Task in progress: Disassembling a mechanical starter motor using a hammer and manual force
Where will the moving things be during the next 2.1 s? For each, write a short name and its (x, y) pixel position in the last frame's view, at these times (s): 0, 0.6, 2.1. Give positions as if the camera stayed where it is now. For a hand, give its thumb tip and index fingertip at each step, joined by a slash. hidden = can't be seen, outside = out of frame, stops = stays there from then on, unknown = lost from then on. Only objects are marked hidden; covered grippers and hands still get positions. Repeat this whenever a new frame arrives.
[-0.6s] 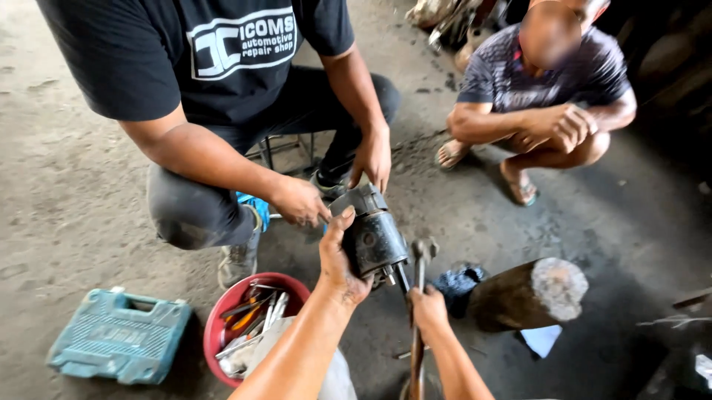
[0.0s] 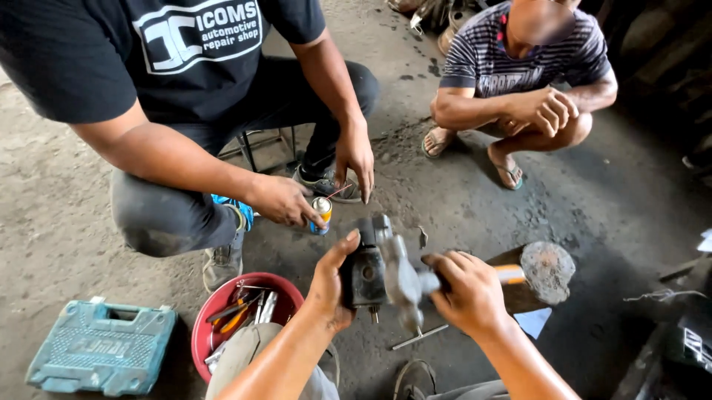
ball-peen hammer with orange handle: (432, 280) (457, 290) (452, 300)
right hand: (431, 282)/(425, 259) (439, 280)/(441, 258) (440, 274)/(434, 267)

